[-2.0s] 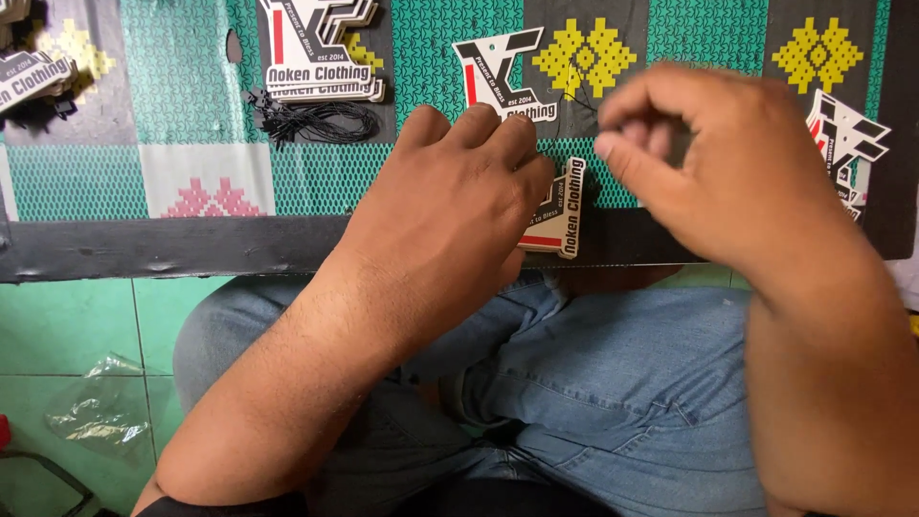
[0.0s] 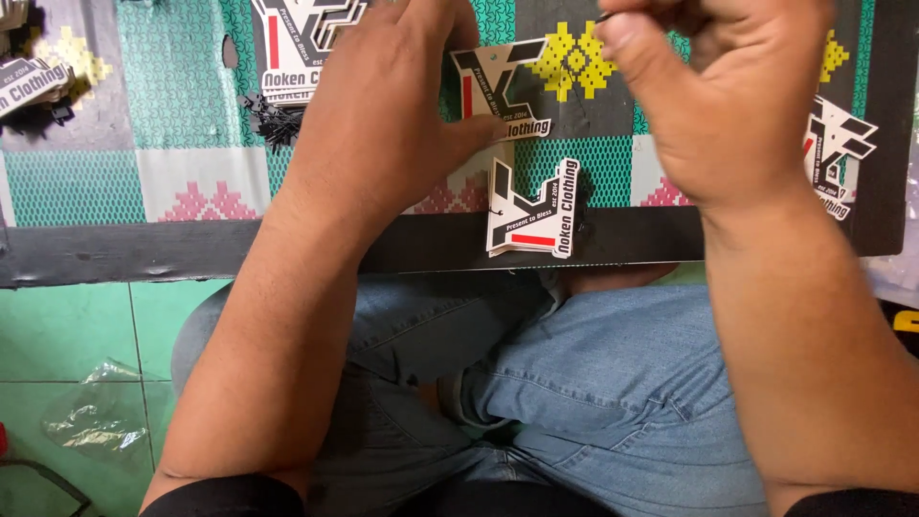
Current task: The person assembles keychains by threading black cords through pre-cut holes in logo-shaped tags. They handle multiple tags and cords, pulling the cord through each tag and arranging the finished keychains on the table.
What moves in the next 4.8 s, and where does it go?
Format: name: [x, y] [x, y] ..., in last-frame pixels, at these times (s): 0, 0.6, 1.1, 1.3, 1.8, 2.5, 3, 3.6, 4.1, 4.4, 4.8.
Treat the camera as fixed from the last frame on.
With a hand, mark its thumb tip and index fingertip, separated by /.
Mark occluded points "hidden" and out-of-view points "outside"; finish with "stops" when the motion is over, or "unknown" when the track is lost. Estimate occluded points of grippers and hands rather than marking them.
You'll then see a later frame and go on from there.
logo-shaped tag: [500, 89] [538, 51] [536, 56] [536, 55] [537, 58] [539, 64] [556, 68] [549, 100] [555, 61] [557, 64] [531, 40]
black cord loop: hidden hidden [548, 52] [547, 51] [550, 55] hidden hidden hidden [566, 44] [573, 32] [584, 43]
left hand: [492, 128]/[455, 51] [527, 73]/[515, 64] [524, 76]/[516, 65] [522, 78]/[514, 67] [524, 73]/[518, 63] [524, 83]/[518, 61] [531, 85]/[560, 60] [566, 104]/[560, 98] [532, 64]/[523, 63] [536, 60]/[519, 54] [508, 28]/[474, 34]
right hand: [604, 7]/[614, 19] [561, 50]/[584, 9] [558, 55]/[578, 22] [558, 55]/[578, 22] [564, 59]/[571, 32] [563, 63]/[569, 30] [556, 54]/[562, 53] [589, 93]/[602, 82] [617, 29]/[596, 56] [618, 48]/[585, 53] [603, 54]/[604, 60]

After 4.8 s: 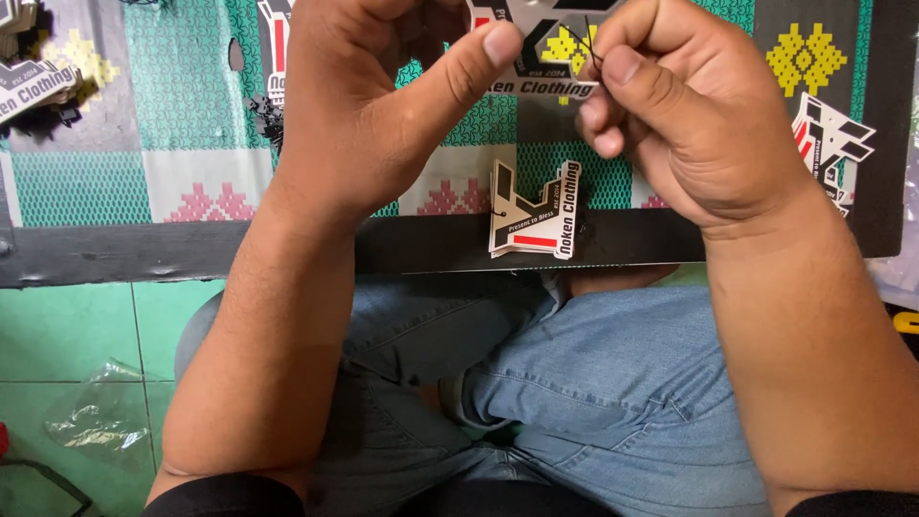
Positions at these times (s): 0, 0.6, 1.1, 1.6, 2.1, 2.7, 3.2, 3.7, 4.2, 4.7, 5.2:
logo-shaped tag: [534, 43] [529, 41] [536, 60] [567, 65] [563, 98] [553, 206] [554, 207] [549, 207] hidden hidden hidden
black cord loop: [586, 46] [635, 29] [652, 33] [575, 61] [506, 86] hidden hidden hidden hidden hidden hidden
stack of corded logo tags: [533, 215] [533, 215] [533, 215] [533, 215] [533, 215] [533, 215] [547, 227] [547, 219] [544, 220] stops
left hand: [512, 31]/[478, 37] [501, 32]/[468, 50] [518, 55]/[504, 57] [528, 61]/[495, 23] [552, 87]/[511, 100] [506, 287]/[542, 168] [515, 234]/[518, 201] [513, 229]/[515, 198] [507, 226]/[518, 198] [505, 251]/[513, 199] [506, 251]/[510, 199]
right hand: [604, 57]/[605, 63] [668, 44]/[669, 28] [716, 17]/[725, 19] [588, 116]/[600, 97] [577, 140]/[601, 138] [581, 234]/[595, 244] [584, 241]/[592, 253] [583, 243]/[592, 132] [573, 271]/[560, 184] [558, 274]/[562, 189] [555, 275]/[564, 207]

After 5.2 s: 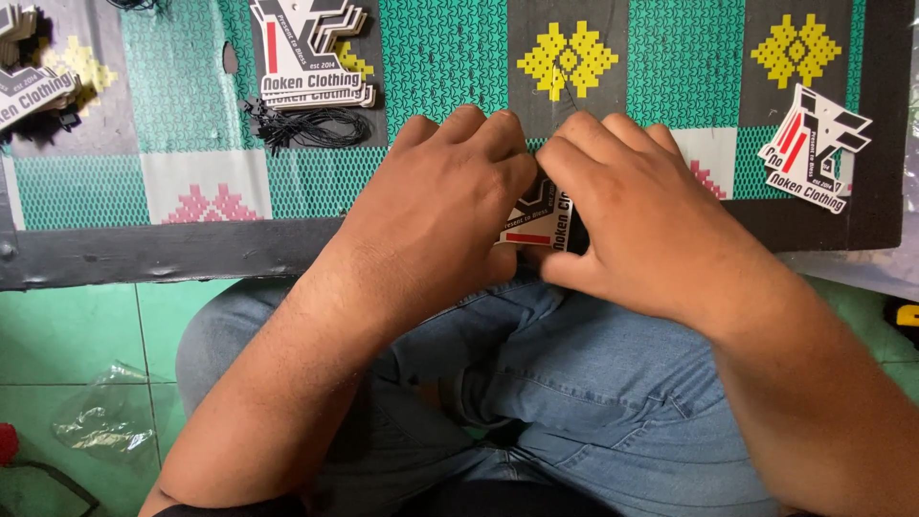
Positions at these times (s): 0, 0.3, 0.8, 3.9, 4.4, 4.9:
right hand: [553, 268]/[561, 199] [561, 207]/[579, 208] [566, 222]/[553, 199] [485, 185]/[495, 135] [486, 185]/[493, 134] [489, 177]/[495, 132]

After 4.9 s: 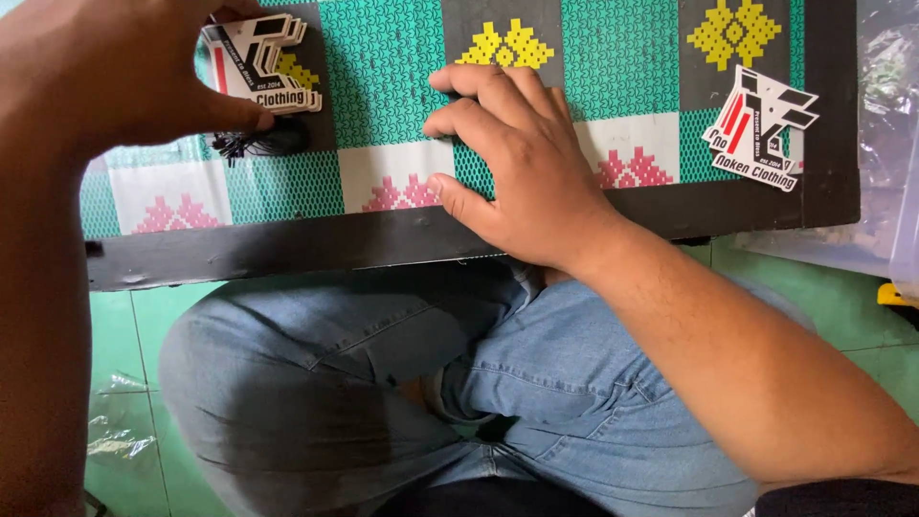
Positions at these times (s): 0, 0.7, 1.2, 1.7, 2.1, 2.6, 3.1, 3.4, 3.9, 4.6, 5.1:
stack of plain logo tags: [260, 66] [255, 65] [347, 42] [479, 104] [474, 103] [546, 93] [537, 88] [523, 93] stops
left hand: [259, 120]/[236, 23] [267, 127]/[240, 7] [313, 46]/[281, 23] [457, 138]/[451, 95] [463, 146]/[446, 53] [447, 136]/[427, 130] [278, 160]/[265, 78] [280, 165]/[271, 132] [288, 168]/[266, 135] [289, 159]/[279, 116] [277, 120]/[260, 68]
right hand: [437, 181]/[436, 138] [440, 183]/[436, 143] [460, 129]/[460, 50] [513, 115]/[518, 94] [518, 111]/[517, 38] [599, 87]/[594, 36] [581, 75]/[588, 24] [554, 73]/[568, 19] [536, 85]/[551, 34] [502, 105]/[512, 64] [503, 102]/[510, 64]

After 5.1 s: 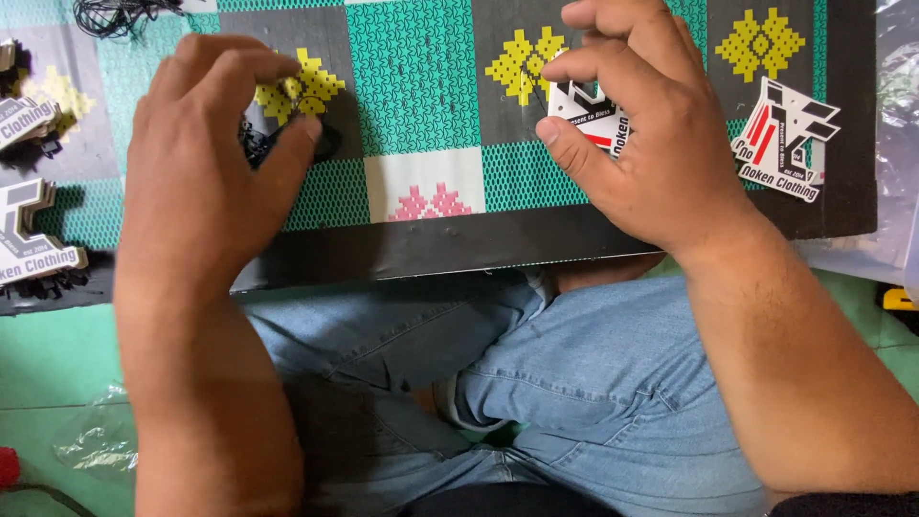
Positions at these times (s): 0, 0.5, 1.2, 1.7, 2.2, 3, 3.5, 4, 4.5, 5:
black cord loop: [302, 98] [343, 100] [508, 131] [637, 132] [669, 150] [652, 171] [659, 155] [665, 140] [665, 89] hidden
logo-shaped tag: hidden hidden hidden hidden [606, 108] [558, 105] [513, 87] [603, 61] [600, 74] [547, 92]
logo-shaped tag: hidden hidden hidden hidden hidden hidden [528, 134] [614, 111] [602, 113] [592, 59]
left hand: [304, 128]/[289, 73] [325, 89]/[318, 89] [446, 141]/[446, 139] [502, 178]/[500, 171] [526, 177]/[527, 70] [523, 165]/[527, 40] [473, 118]/[467, 74] [551, 88]/[531, 84] [548, 88]/[540, 96] [516, 118]/[501, 130]
right hand: [542, 114]/[550, 75] [530, 130]/[530, 87] [582, 121]/[571, 154] [692, 78]/[667, 83] [673, 39]/[677, 32] [625, 65]/[622, 69] [606, 82]/[600, 87] [669, 29]/[668, 38] [682, 16]/[678, 24] [563, 102]/[570, 115]

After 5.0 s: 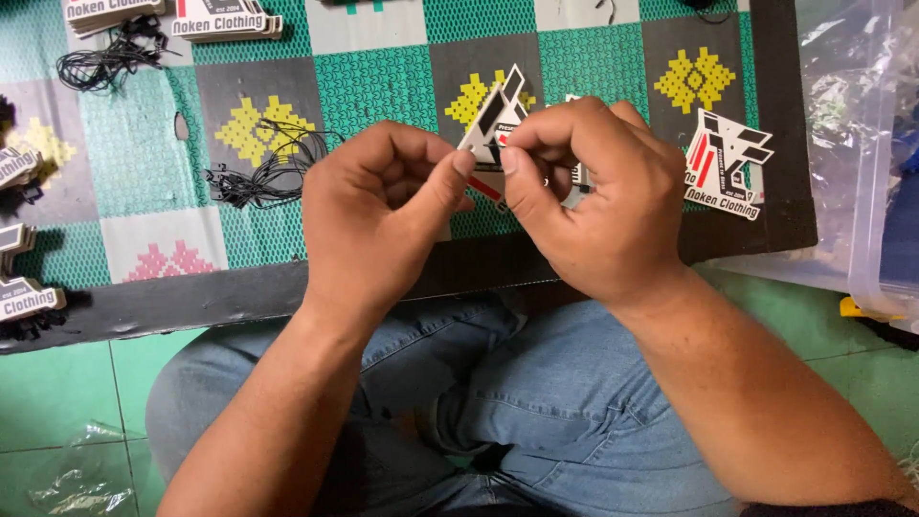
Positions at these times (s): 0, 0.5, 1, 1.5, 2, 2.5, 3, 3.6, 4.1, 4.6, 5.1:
black cord loop: hidden hidden hidden hidden hidden hidden hidden [488, 193] [502, 182] [485, 162] [475, 179]
logo-shaped tag: [491, 136] [495, 132] [496, 164] [509, 176] [507, 202] [489, 220] [481, 237] [460, 237] [465, 222] [449, 193] [442, 200]
left hand: [469, 158]/[457, 169] [478, 171]/[471, 168] [483, 175]/[492, 154] [486, 180]/[494, 182] [488, 203]/[477, 204] [462, 212]/[461, 216] [450, 207]/[449, 216] [375, 122]/[379, 134] [398, 133]/[391, 133] [412, 172]/[450, 115] [448, 170]/[443, 169]
right hand: [511, 142]/[517, 154] [501, 152]/[504, 166] [492, 158]/[512, 144] [491, 173]/[518, 167] [497, 199]/[512, 194] [490, 214]/[501, 217] [506, 210]/[497, 205] [515, 199]/[507, 213] [524, 192]/[519, 210] [505, 167]/[498, 178] [490, 187]/[486, 201]

